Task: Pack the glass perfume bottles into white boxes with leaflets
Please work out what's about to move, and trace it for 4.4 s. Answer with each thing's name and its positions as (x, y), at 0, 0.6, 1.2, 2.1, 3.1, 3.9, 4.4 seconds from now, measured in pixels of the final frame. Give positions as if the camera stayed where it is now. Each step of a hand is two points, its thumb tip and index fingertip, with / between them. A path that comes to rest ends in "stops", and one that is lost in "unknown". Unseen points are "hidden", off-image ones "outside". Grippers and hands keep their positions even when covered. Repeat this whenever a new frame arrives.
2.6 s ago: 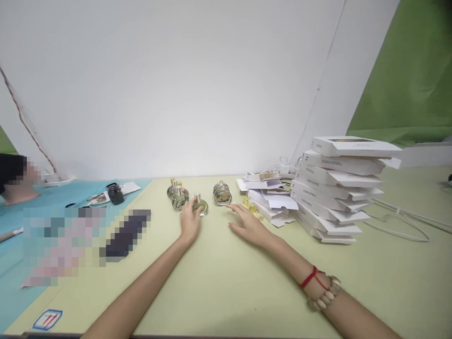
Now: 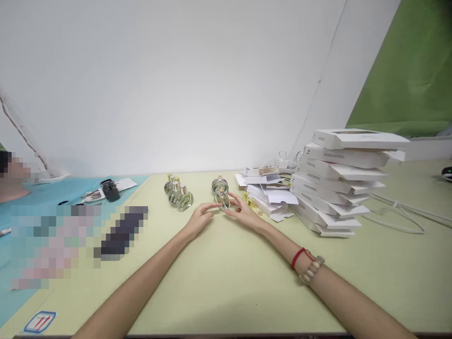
round glass perfume bottle with amber contents: (222, 201) (220, 211) (219, 210) (219, 211) (233, 222) stops
small gold collar ring: hidden hidden hidden (231, 223) (231, 203) (232, 208) (231, 209)
left hand: (213, 217)/(223, 207) (220, 212)/(216, 205) (220, 211)/(215, 205) (220, 211)/(216, 204) (230, 223)/(231, 210) stops
right hand: (226, 212)/(227, 193) (247, 208)/(236, 198) (256, 204)/(250, 201) (238, 217)/(233, 218) (234, 203)/(232, 184) (234, 213)/(231, 188) (235, 211)/(227, 194)

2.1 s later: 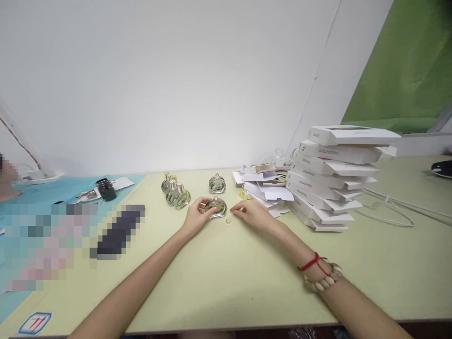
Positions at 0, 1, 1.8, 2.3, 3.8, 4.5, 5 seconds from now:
round glass perfume bottle with amber contents: (216, 208) (230, 219) stops
small gold collar ring: (228, 220) (228, 200) (229, 205) stops
gold perfume cap: hidden hidden hidden hidden hidden (246, 200) (235, 192)
left hand: (217, 208)/(213, 202) (227, 220)/(228, 207) stops
right hand: (235, 214)/(230, 215) (231, 200)/(229, 181) (231, 210)/(227, 186) (232, 208)/(224, 191) (234, 198)/(228, 190) (251, 202)/(244, 198) (240, 189)/(234, 186)

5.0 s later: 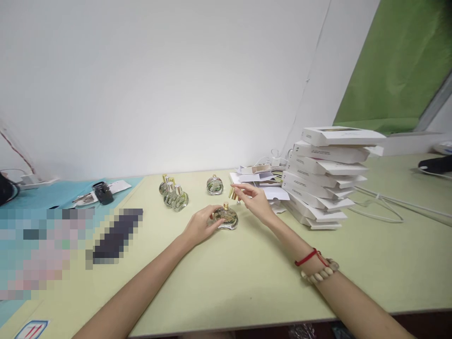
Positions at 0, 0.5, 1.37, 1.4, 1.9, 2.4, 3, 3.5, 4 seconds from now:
round glass perfume bottle with amber contents: (227, 219) (227, 219) (200, 205) (200, 205) (186, 203) (183, 206) stops
gold perfume cap: (232, 193) (225, 206) (199, 195) (198, 194) (184, 195) stops
round glass perfume bottle with green contents: (215, 186) (215, 186) (215, 186) (215, 186) (215, 186) (215, 186) (214, 188) (208, 213) (211, 217)
left hand: (224, 220)/(224, 209) (224, 221)/(225, 209) (203, 208)/(193, 190) (201, 208)/(191, 190) (186, 207)/(184, 190) (217, 222)/(221, 225) (216, 222)/(221, 224) (213, 211)/(206, 201) (217, 214)/(209, 217)
right hand: (237, 190)/(231, 187) (227, 205)/(223, 203) (230, 204)/(225, 192) (230, 204)/(226, 192) (235, 209)/(226, 201) (224, 211)/(218, 193) (215, 196)/(217, 183) (217, 218)/(213, 219) (246, 201)/(238, 197)

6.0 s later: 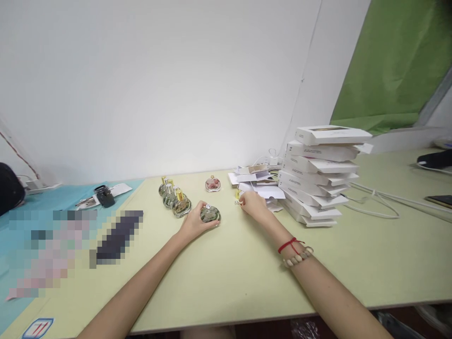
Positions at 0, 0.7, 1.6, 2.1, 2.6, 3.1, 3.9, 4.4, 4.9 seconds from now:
round glass perfume bottle with green contents: (210, 216) (219, 190) stops
round glass perfume bottle with pink contents: (213, 185) (213, 185) (206, 194) (215, 205) (221, 209) (221, 209) (221, 209) (221, 209) (215, 210)
left hand: (218, 222)/(208, 210) (204, 187)/(200, 179) (211, 201)/(204, 190) (212, 207)/(212, 203) (224, 207)/(223, 204) (223, 208)/(223, 204) (224, 208)/(224, 203) (224, 208)/(223, 203) (219, 206)/(214, 195)
right hand: (247, 206)/(241, 205) (244, 192)/(237, 189) (244, 204)/(237, 205) (244, 205)/(238, 204) (221, 195)/(216, 192) (220, 198)/(218, 195) (220, 202)/(218, 185) (222, 197)/(217, 186) (225, 187)/(223, 184)

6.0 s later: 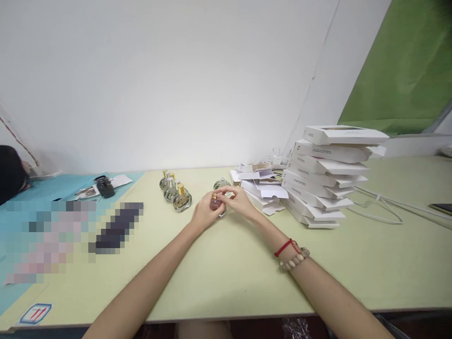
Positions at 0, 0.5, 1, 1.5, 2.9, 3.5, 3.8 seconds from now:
left hand: (224, 205)/(223, 194) (225, 205)/(223, 197) (223, 204)/(220, 202) (216, 199)/(211, 198) (205, 192)/(214, 195) stops
right hand: (218, 196)/(214, 193) (218, 197)/(215, 195) (221, 192)/(218, 189) (231, 195)/(222, 190) (221, 204)/(218, 199) (231, 201)/(230, 201) (233, 198)/(232, 200)

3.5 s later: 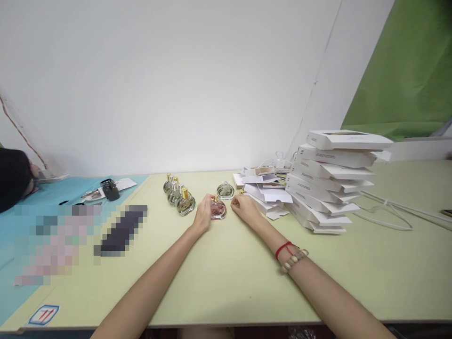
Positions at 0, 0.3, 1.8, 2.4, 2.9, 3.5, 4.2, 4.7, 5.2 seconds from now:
round glass perfume bottle with pink contents: (218, 210) (218, 209) (219, 210) (225, 213) (225, 212) (219, 211) (193, 204) (193, 208) (193, 208)
gold perfume cap: hidden (241, 193) (240, 196) (228, 191) (224, 201) (218, 198) (194, 194) stops
left hand: (210, 196)/(217, 201) (210, 196)/(217, 200) (216, 198)/(220, 204) (230, 210)/(227, 210) (231, 211)/(226, 205) (226, 210)/(221, 207) (197, 200)/(190, 189) (234, 225)/(237, 224) (232, 227)/(235, 226)
right hand: (234, 204)/(233, 205) (237, 202)/(235, 204) (242, 201)/(237, 194) (232, 188)/(226, 184) (225, 194)/(223, 198) (222, 206)/(219, 193) (232, 205)/(234, 186) (231, 197)/(235, 184) (231, 201)/(231, 189)

